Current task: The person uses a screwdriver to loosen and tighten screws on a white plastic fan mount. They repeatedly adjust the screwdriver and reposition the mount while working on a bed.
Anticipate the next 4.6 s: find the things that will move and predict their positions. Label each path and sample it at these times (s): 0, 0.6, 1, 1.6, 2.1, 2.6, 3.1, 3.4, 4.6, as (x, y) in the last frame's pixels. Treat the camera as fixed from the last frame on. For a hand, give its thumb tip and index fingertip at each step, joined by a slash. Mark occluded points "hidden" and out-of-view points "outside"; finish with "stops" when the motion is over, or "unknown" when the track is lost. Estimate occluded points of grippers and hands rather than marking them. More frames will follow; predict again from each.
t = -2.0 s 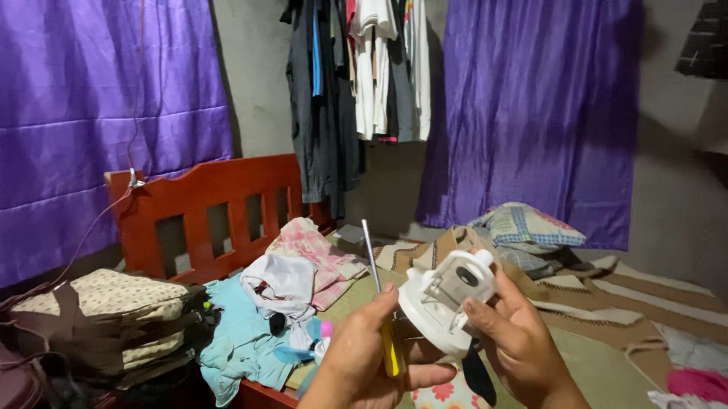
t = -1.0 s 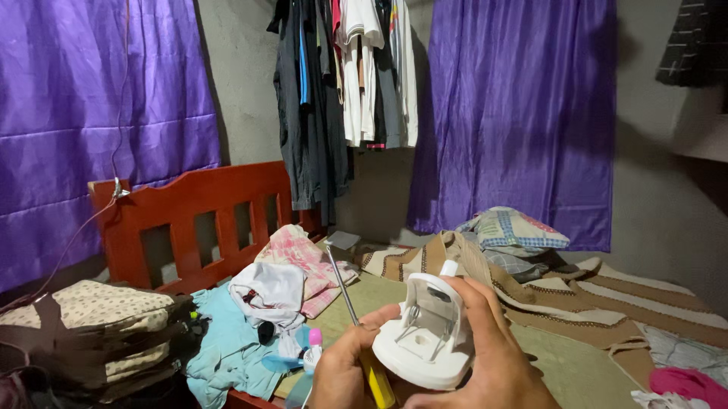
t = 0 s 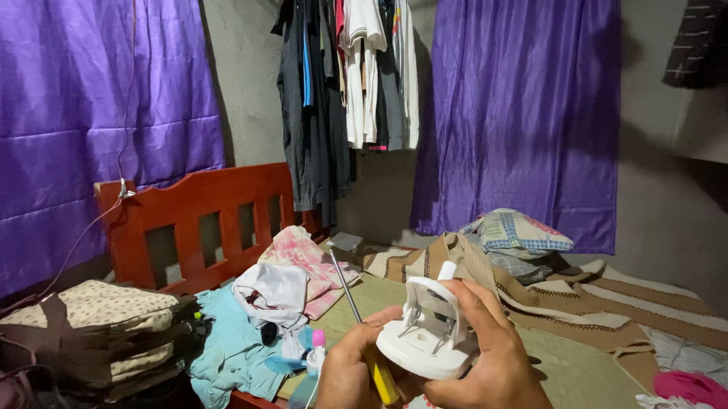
white plastic fan clip mount: (428, 327) (428, 329) (428, 332) (425, 322) (418, 322) (424, 364) (423, 400) outside (349, 403)
yellow-handled screwdriver: (363, 332) (363, 332) (362, 334) (362, 332) (361, 327) (373, 381) (380, 402) outside (318, 384)
left hand: (375, 323)/(406, 309) (373, 321)/(406, 310) (373, 322)/(407, 309) (377, 324)/(410, 302) (383, 339)/(390, 304) (389, 402)/(391, 364) outside/(371, 390) outside/(362, 402) (316, 394)/(343, 392)
right hand: (438, 382)/(440, 279) (436, 378)/(436, 281) (432, 380)/(432, 287) (411, 372)/(439, 268) (466, 290)/(405, 298) (458, 328)/(425, 321) (457, 373)/(433, 353) (435, 386)/(416, 367) outside/(376, 395)

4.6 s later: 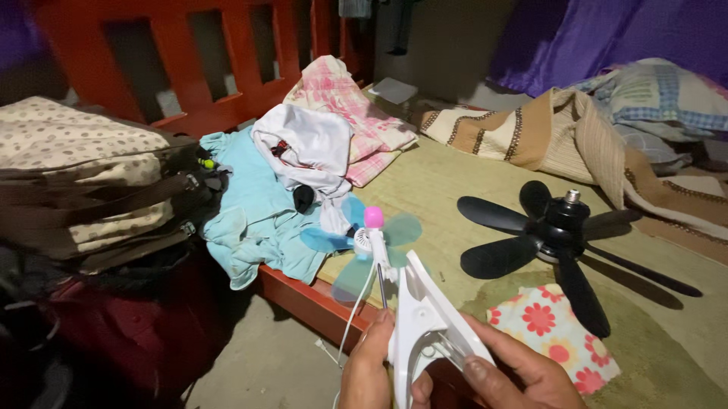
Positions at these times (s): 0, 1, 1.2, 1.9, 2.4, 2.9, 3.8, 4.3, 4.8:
white plastic fan clip mount: (427, 329) (448, 344) (437, 339) (426, 336) (466, 338) (481, 347) (456, 317) (463, 309) (448, 307)
yellow-handled screwdriver: (383, 300) (395, 318) (381, 319) (391, 323) (398, 325) (393, 330) (389, 338) stops
left hand: (383, 314)/(419, 314) (399, 330)/(433, 335) (389, 336)/(426, 335) (398, 335)/(413, 312) (405, 324)/(440, 316) (434, 330)/(433, 329) (400, 318)/(430, 330) (408, 316)/(402, 307) (404, 317)/(395, 300)
right hand: (469, 361)/(459, 322) (487, 322)/(445, 344) (474, 323)/(439, 348) (454, 362)/(452, 326) (507, 334)/(490, 310) (504, 325)/(477, 316) (479, 347)/(478, 331) (506, 318)/(485, 307) (490, 314)/(466, 312)

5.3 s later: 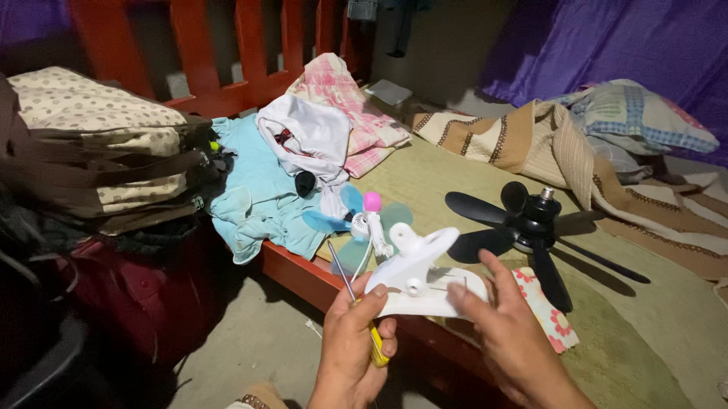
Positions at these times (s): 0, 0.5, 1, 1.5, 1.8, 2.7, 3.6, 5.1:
white plastic fan clip mount: (421, 277) (426, 279) (435, 274) (438, 273) (433, 272) (424, 275) (384, 276) (367, 303)
yellow-handled screwdriver: (358, 307) (362, 302) (370, 302) (371, 302) (370, 301) (366, 293) (335, 301) (327, 321)
left hand: (381, 289)/(380, 275) (381, 282)/(385, 271) (397, 288)/(392, 265) (403, 288)/(386, 264) (400, 287)/(387, 261) (399, 286)/(378, 259) (359, 283)/(338, 262) (304, 310)/(333, 296)
right hand: (455, 284)/(469, 255) (441, 329)/(452, 279) (451, 316)/(454, 287) (455, 312)/(453, 285) (452, 315)/(453, 287) (450, 318)/(447, 290) (436, 296)/(438, 284) (466, 298)/(454, 287)

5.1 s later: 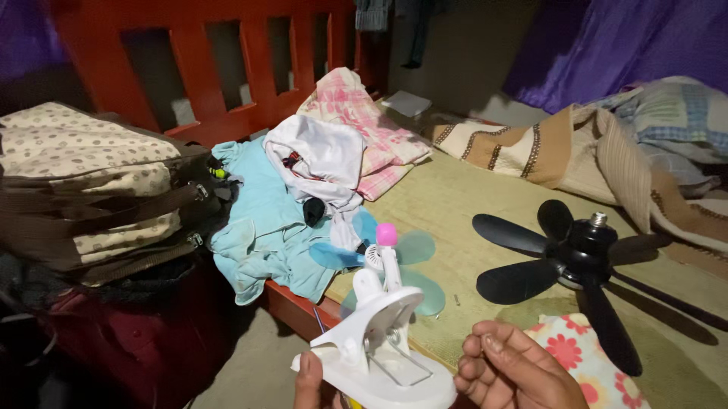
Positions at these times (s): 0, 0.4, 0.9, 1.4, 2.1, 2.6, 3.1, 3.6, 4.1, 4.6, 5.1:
white plastic fan clip mount: (381, 347) (392, 346) (392, 345) (399, 327) (407, 324) (403, 344) (405, 358) (467, 311) (489, 308) (468, 319) (476, 309)
yellow-handled screwdriver: (336, 369) (337, 320) (347, 371) (341, 370) (342, 366) (372, 404) (348, 312) (367, 354) (436, 366) (427, 370) (432, 353)
left hand: (310, 357)/(344, 337) (309, 350)/(365, 315) (313, 343)/(361, 317) (363, 337)/(350, 313) (398, 342)/(349, 311) (324, 332)/(381, 308) (328, 338)/(381, 312) (388, 342)/(368, 320) (427, 395)/(431, 355) (422, 390)/(430, 360) (426, 375)/(427, 349)
right hand: (497, 350)/(482, 335) (524, 315)/(510, 348) (506, 329)/(486, 330) (492, 326)/(485, 310) (436, 360)/(436, 333) (534, 316)/(524, 312) (466, 347)/(423, 361) (486, 330)/(470, 335) (492, 318)/(495, 308) (484, 330)/(488, 310) (490, 316)/(495, 296)

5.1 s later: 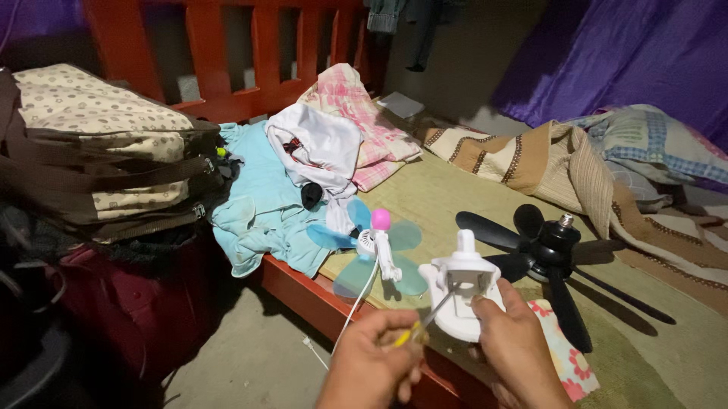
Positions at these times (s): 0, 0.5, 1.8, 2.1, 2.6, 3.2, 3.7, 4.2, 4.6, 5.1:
white plastic fan clip mount: (462, 291) (456, 285) (469, 276) (462, 281) (460, 279) (454, 279) (453, 280) (462, 279) (454, 283) (449, 287)
yellow-handled screwdriver: (423, 324) (398, 305) (432, 317) (430, 315) (431, 314) (395, 300) (395, 301) (436, 324) (458, 327) (442, 327)
left hand: (418, 341)/(418, 321) (396, 313)/(397, 294) (441, 343)/(432, 324) (440, 342)/(430, 320) (438, 345)/(429, 321) (392, 310)/(390, 290) (398, 315)/(392, 293) (436, 337)/(426, 319) (465, 357)/(452, 332) (447, 345)/(437, 322)
right hand: (475, 295)/(479, 281) (464, 292)/(474, 276) (473, 282)/(465, 278) (463, 287)/(477, 276) (464, 293)/(493, 274) (459, 286)/(474, 266) (458, 289)/(460, 266) (467, 292)/(477, 272) (464, 297)/(485, 282) (456, 308)/(484, 285)

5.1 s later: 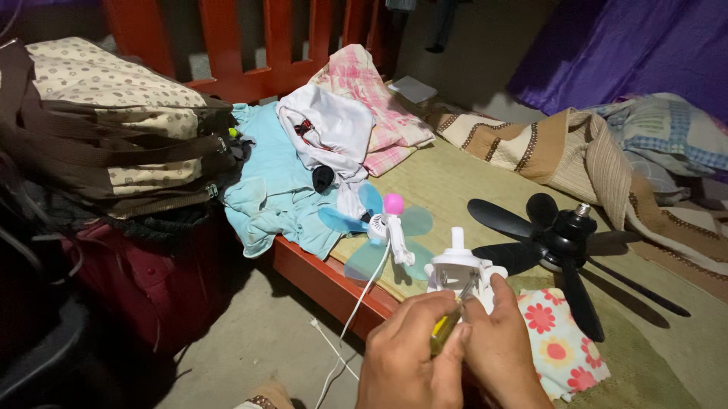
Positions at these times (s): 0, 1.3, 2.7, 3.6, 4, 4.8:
white plastic fan clip mount: (460, 275) (468, 271) (466, 288) (479, 294) (478, 294) (466, 311)
yellow-handled screwdriver: (455, 311) (459, 307) (422, 297) (396, 283) (416, 293) (422, 287)
left hand: (460, 329)/(450, 306) (461, 326)/(448, 302) (419, 306)/(422, 293) (375, 282)/(380, 267) (404, 310)/(399, 292) (407, 300)/(414, 292)
right hand: (467, 295)/(495, 274) (477, 290)/(503, 270) (480, 302)/(500, 278) (497, 306)/(477, 313) (501, 310)/(495, 327) (492, 323)/(491, 348)

